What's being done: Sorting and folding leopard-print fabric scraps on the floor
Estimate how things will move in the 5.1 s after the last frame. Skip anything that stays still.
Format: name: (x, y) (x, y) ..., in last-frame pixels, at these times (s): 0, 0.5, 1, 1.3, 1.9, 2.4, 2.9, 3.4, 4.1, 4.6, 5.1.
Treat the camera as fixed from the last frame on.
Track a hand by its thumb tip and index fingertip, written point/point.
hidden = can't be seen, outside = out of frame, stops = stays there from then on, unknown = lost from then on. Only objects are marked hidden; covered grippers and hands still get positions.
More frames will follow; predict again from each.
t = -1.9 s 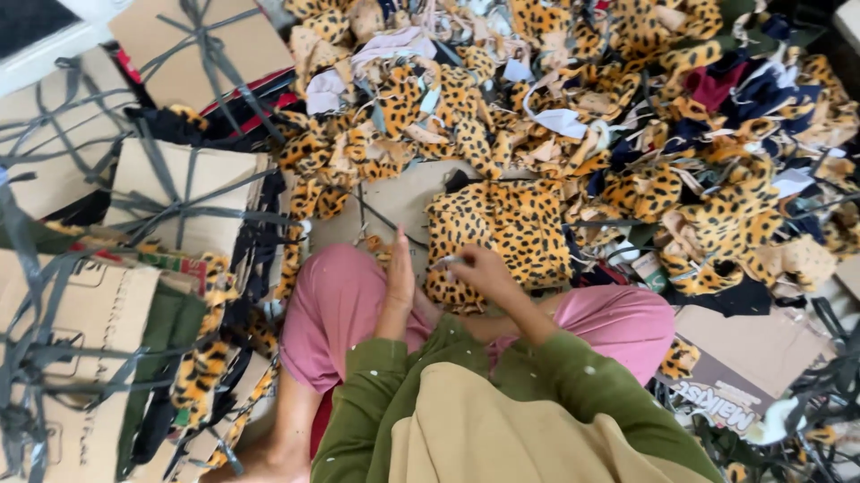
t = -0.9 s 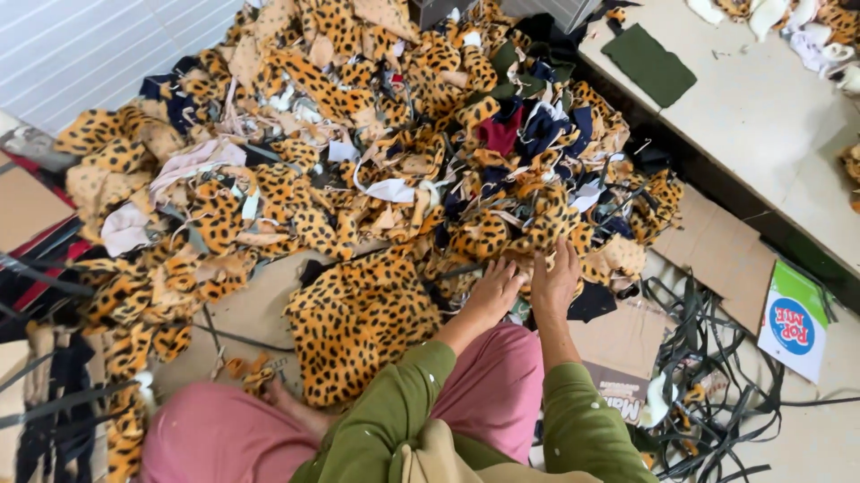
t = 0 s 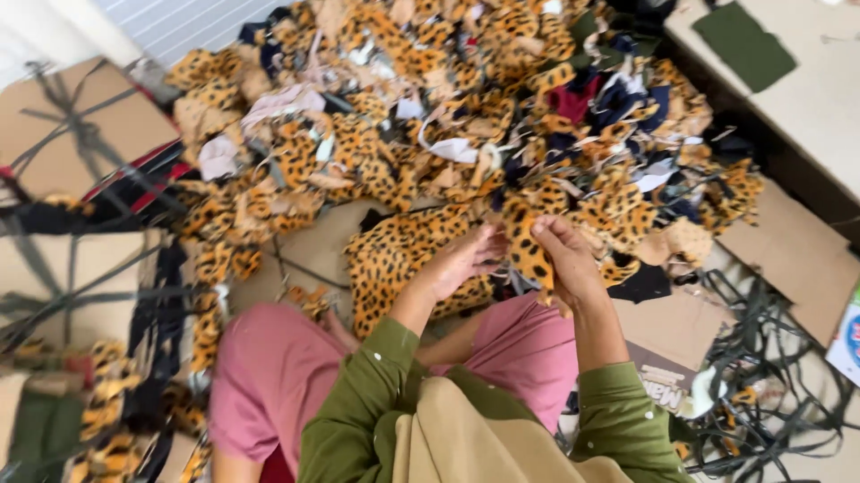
large leopard-print fabric scrap: (527, 236) (430, 265) (427, 255) (425, 252) (423, 245) stops
narrow leopard-print fabric strip: hidden hidden hidden hidden hidden hidden hidden hidden (472, 298) (440, 297) (434, 305)
left hand: (487, 225)/(503, 227) (409, 263)/(401, 227) (389, 261)/(380, 237) (379, 259)/(366, 240) (402, 265)/(388, 243) (407, 269)/(393, 244) (509, 254)/(497, 224) (555, 249)/(544, 222) (472, 295)/(468, 278) (414, 310)/(415, 289) (402, 320)/(404, 300)
right hand: (540, 227)/(539, 226) (440, 266)/(433, 246) (456, 299)/(461, 296) (451, 277)/(456, 271) (408, 282)/(411, 255) (406, 287)/(408, 258) (510, 262)/(528, 233) (554, 256)/(563, 235) (491, 269)/(499, 249) (462, 272)/(466, 252) (457, 298)/(469, 284)

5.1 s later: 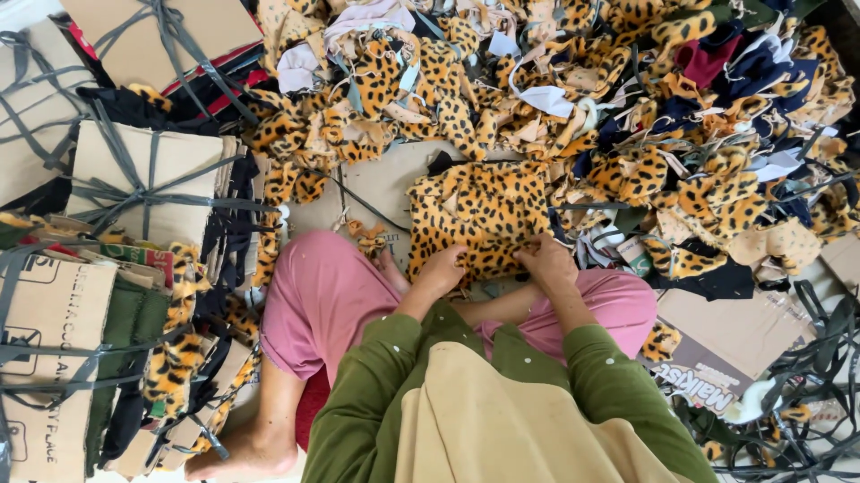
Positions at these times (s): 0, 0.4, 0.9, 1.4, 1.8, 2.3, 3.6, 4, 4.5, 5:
small leopard-print fabric scrap: hidden hidden hidden hidden hidden hidden (469, 223) (454, 188) stops
left hand: (463, 268)/(465, 249) (467, 268)/(468, 249) (467, 259)/(470, 220) (470, 262)/(464, 225) (472, 262)/(474, 218) (605, 250)/(608, 204) (438, 224)/(441, 207) (421, 201)/(413, 184) (453, 202)/(438, 182) (453, 207)/(438, 184)
right hand: (517, 256)/(531, 244) (539, 250)/(540, 243) (471, 245)/(475, 212) (466, 235)/(470, 207) (503, 230)/(505, 203) (644, 211)/(668, 198) (491, 233)/(494, 224) (477, 191)/(476, 182) (451, 217)/(453, 186) (450, 217)/(450, 190)

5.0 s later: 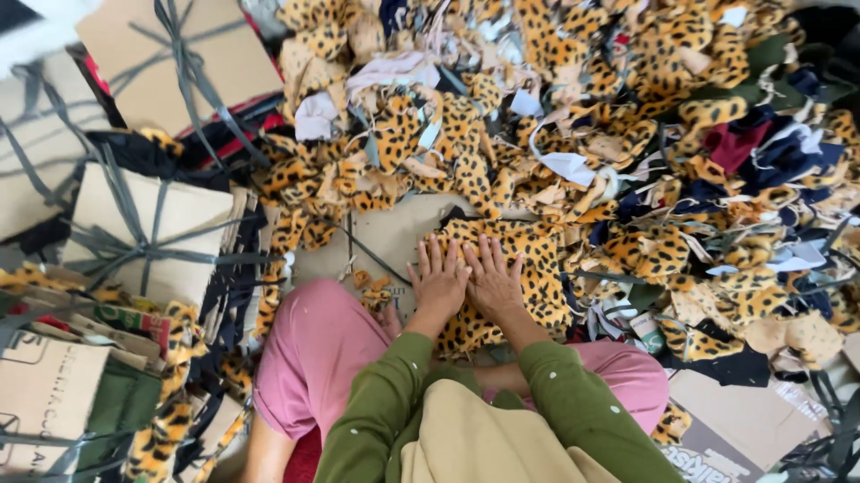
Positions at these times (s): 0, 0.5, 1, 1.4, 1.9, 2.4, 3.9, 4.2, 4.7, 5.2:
leopard-print fabric scrap: hidden hidden hidden hidden (682, 285) (602, 303) (504, 269) (495, 285) (487, 275) (487, 275)
left hand: (467, 268)/(452, 241) (532, 275)/(521, 246) (541, 278)/(526, 248) (642, 318)/(633, 281) (642, 307)/(631, 290) (603, 306)/(587, 286) (485, 293)/(468, 283) (482, 303)/(467, 282) (483, 314)/(482, 283) (485, 317)/(482, 282)
right hand: (462, 275)/(464, 245) (522, 280)/(533, 252) (528, 280)/(530, 252) (652, 305)/(674, 288) (676, 302)/(690, 304) (654, 323)/(636, 306) (537, 272)/(550, 251) (512, 291)/(520, 275) (478, 299)/(484, 269) (481, 303)/(486, 270)

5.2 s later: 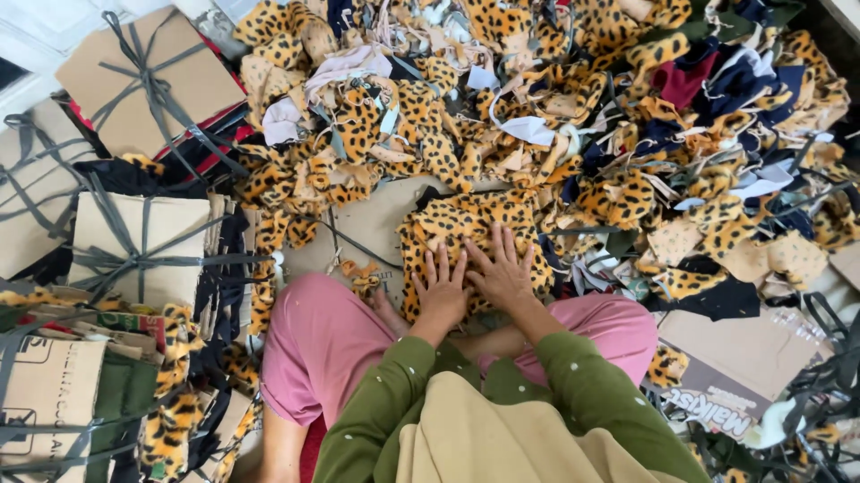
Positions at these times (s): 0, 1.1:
left hand: (470, 286)/(463, 252) (603, 313)/(623, 287)
right hand: (465, 273)/(465, 240) (614, 323)/(628, 292)

